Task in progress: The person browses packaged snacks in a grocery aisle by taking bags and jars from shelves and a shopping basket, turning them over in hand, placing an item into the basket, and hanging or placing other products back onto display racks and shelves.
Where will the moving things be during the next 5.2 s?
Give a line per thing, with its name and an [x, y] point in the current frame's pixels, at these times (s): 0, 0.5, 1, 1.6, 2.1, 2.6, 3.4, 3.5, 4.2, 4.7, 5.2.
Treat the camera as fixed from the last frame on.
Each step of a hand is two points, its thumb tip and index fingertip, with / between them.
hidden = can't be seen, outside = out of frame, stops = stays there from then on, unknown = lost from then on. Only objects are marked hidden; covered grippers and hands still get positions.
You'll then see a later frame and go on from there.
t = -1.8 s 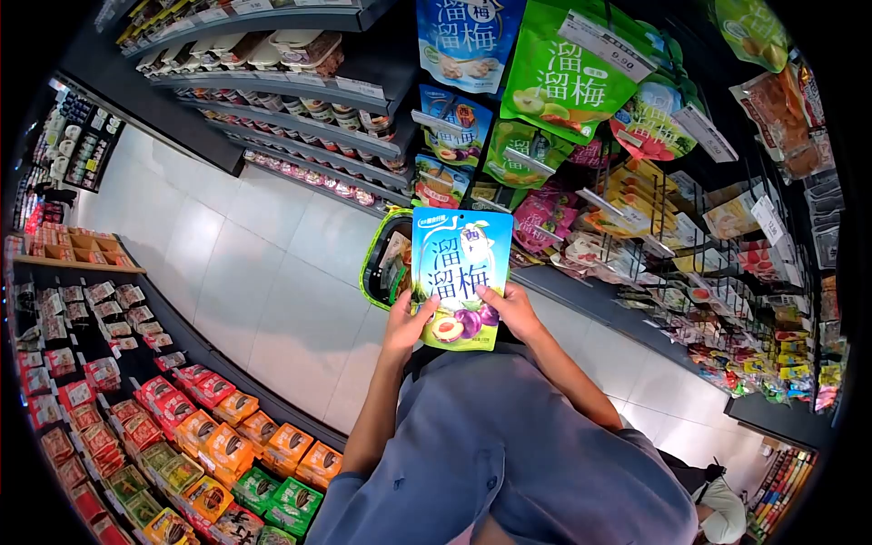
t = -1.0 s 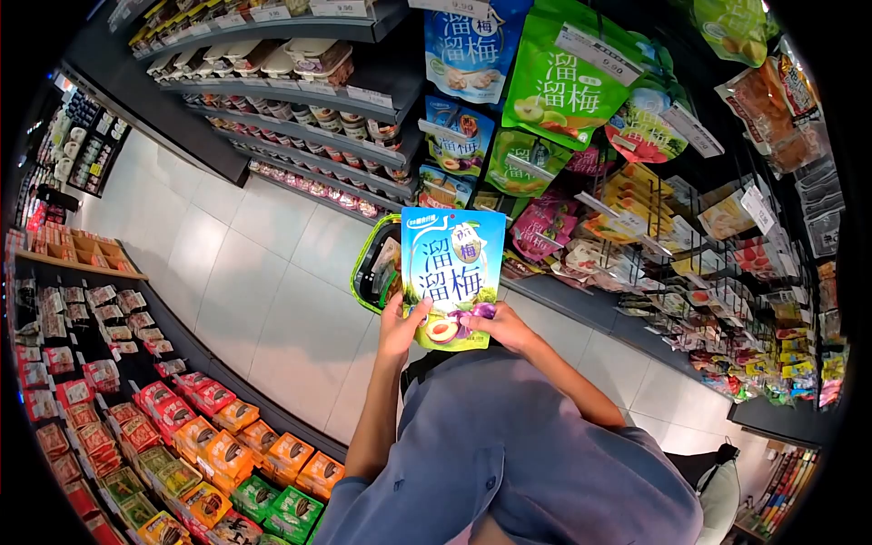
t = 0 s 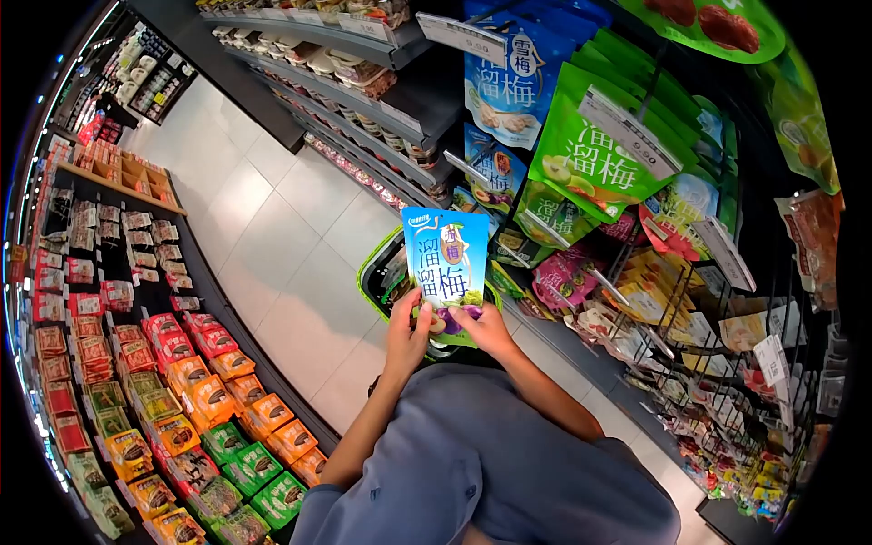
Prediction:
blue plum snack pouch: [447, 270] [409, 265] [431, 241] [427, 253] [440, 243] [461, 206] [475, 189] stops
left hand: [431, 308]/[420, 288] [411, 301]/[422, 282] [432, 297]/[431, 253] [413, 224]/[406, 208] [437, 218]/[426, 209] [460, 179]/[446, 177] [473, 160]/[461, 158] [474, 159]/[460, 159] [469, 163]/[452, 155] [367, 350]/[357, 349] [377, 333]/[369, 333]
right hand: [453, 312]/[450, 305] [452, 293]/[467, 259] [426, 278]/[447, 250] [432, 277]/[434, 271] [461, 241]/[460, 242] [483, 203]/[482, 209] [496, 187]/[493, 195] [497, 186]/[495, 195] [498, 190]/[496, 203] [486, 361]/[492, 365] [482, 343]/[480, 347]

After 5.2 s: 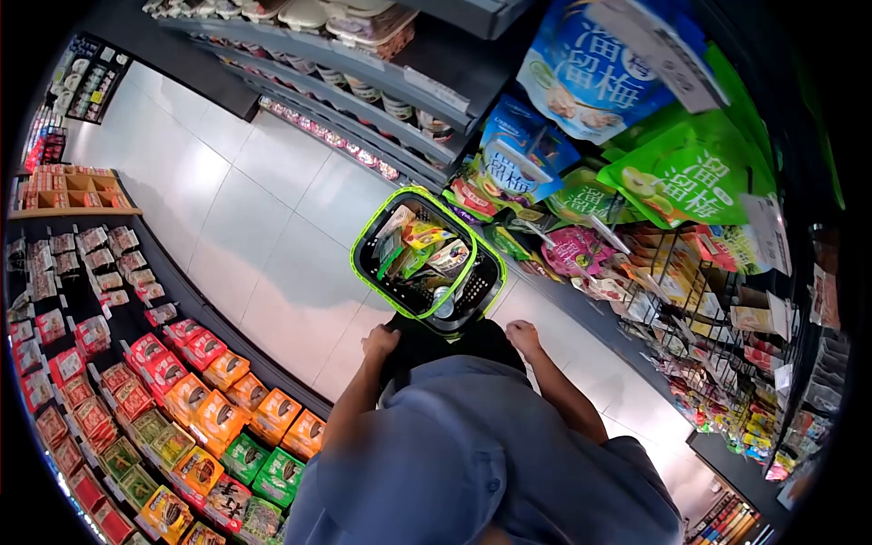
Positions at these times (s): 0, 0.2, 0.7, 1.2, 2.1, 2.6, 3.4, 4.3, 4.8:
green raisin bag: [395, 258] [395, 258] [395, 258] [401, 253] [484, 343] [494, 385] [515, 398] [606, 423] [613, 422]
left hand: [397, 332]/[386, 330] [401, 314]/[398, 314] [392, 283]/[387, 276] [391, 263]/[389, 260] [490, 371]/[485, 368] [520, 416]/[520, 406] [515, 453]/[518, 441] [618, 464]/[618, 455] [652, 450]/[659, 450]
right hand: [508, 326]/[506, 328] [492, 320]/[488, 320] [469, 358]/[469, 359] [471, 367]/[471, 369] [518, 351]/[538, 315] [516, 435]/[515, 421] [530, 473]/[534, 452] [619, 484]/[620, 470] [640, 490]/[648, 481]

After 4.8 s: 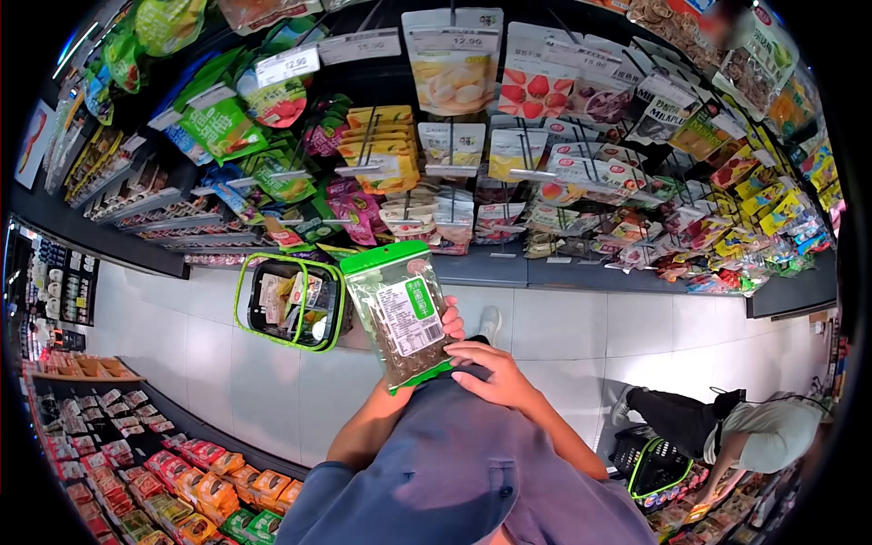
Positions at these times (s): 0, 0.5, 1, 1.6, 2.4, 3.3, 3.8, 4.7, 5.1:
green raisin bag: [401, 315] [498, 256] [571, 248] [619, 252] [650, 232] [655, 228] [649, 217] [649, 209] hidden
left hand: [414, 303]/[453, 302] [510, 229]/[543, 234] [562, 217]/[557, 225] [653, 216]/[645, 217] [668, 211]/[662, 210] [678, 202]/[668, 204] [671, 196]/[654, 199] [513, 332]/[505, 341] [476, 371]/[471, 376]
right hand: [460, 375]/[452, 351] [551, 297]/[551, 266] [602, 244]/[599, 239] [660, 238]/[656, 233] [684, 222]/[678, 223] [691, 212]/[686, 215] [689, 203]/[682, 210] [621, 307]/[623, 309] [571, 276]/[569, 281]

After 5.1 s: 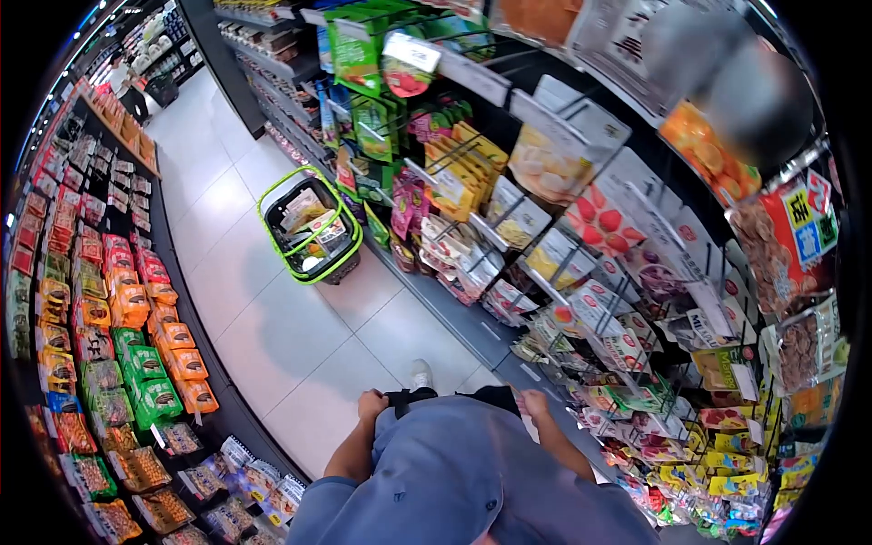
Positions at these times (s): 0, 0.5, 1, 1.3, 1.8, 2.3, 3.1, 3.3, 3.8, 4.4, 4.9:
yellow Minion snack pouch: hidden hidden [319, 213] [319, 213] [319, 213] [319, 213] [319, 213] [310, 207] [288, 205] [302, 244] [340, 281]
left hand: [386, 396]/[380, 396] [366, 391]/[361, 395] [304, 332]/[304, 336] [285, 282]/[287, 287] [293, 271]/[294, 276] [297, 220]/[299, 220] [314, 218]/[312, 212] [301, 203]/[302, 203] [275, 204]/[273, 206] [281, 196]/[288, 183] [315, 271]/[327, 267]
right hand: [522, 392]/[518, 394] [474, 360]/[474, 361] [415, 324]/[418, 330] [358, 261]/[358, 264] [386, 298]/[385, 303] [323, 268]/[324, 272] [317, 286]/[320, 292] [312, 276]/[314, 283] [304, 268]/[313, 271] [291, 253]/[301, 257] [324, 309]/[332, 302]

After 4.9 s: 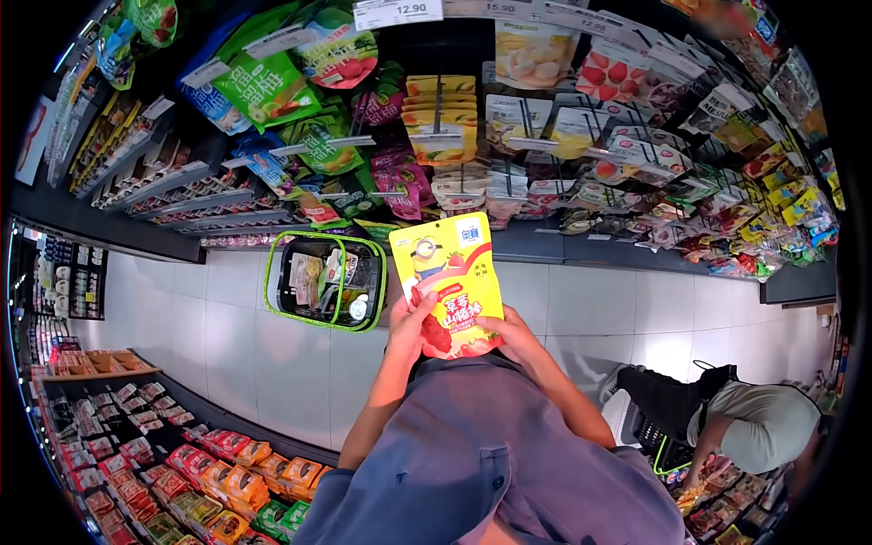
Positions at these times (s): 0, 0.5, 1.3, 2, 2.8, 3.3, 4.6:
yellow Minion snack pouch: [448, 286] [495, 262] [629, 166] [705, 183] [769, 192] [786, 185] [787, 186]
left hand: [434, 296]/[435, 284] [475, 249]/[492, 249] [639, 156]/[647, 153] [713, 184]/[707, 176] [777, 177]/[770, 175] [797, 172]/[792, 169] [799, 172]/[794, 169]
right hand: [478, 317]/[470, 307] [527, 307]/[528, 272] [676, 205]/[673, 172] [727, 202]/[719, 192] [783, 192]/[779, 189] [798, 189]/[792, 184] [799, 187]/[797, 183]

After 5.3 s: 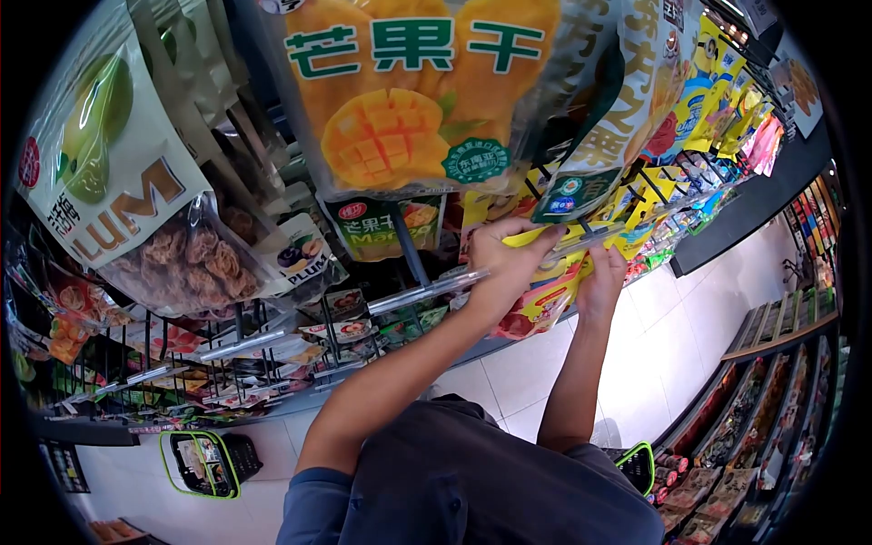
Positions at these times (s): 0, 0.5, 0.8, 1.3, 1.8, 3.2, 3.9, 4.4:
yellow Minion snack pouch: [542, 277] [531, 268] [530, 256] [518, 255] [510, 255] hidden hidden hidden
left hand: [558, 229]/[545, 233] [547, 225]/[532, 214] [534, 220]/[525, 213] [493, 270]/[469, 233] [350, 435]/[349, 440] [250, 515]/[254, 517] [210, 504]/[214, 506] [191, 500]/[195, 502]
right hand: [595, 239]/[590, 228] [574, 236]/[569, 225] [570, 228]/[568, 222] [559, 266]/[565, 252] [369, 410]/[369, 410] [269, 426]/[273, 428] [235, 446]/[239, 446] [194, 484]/[197, 482]

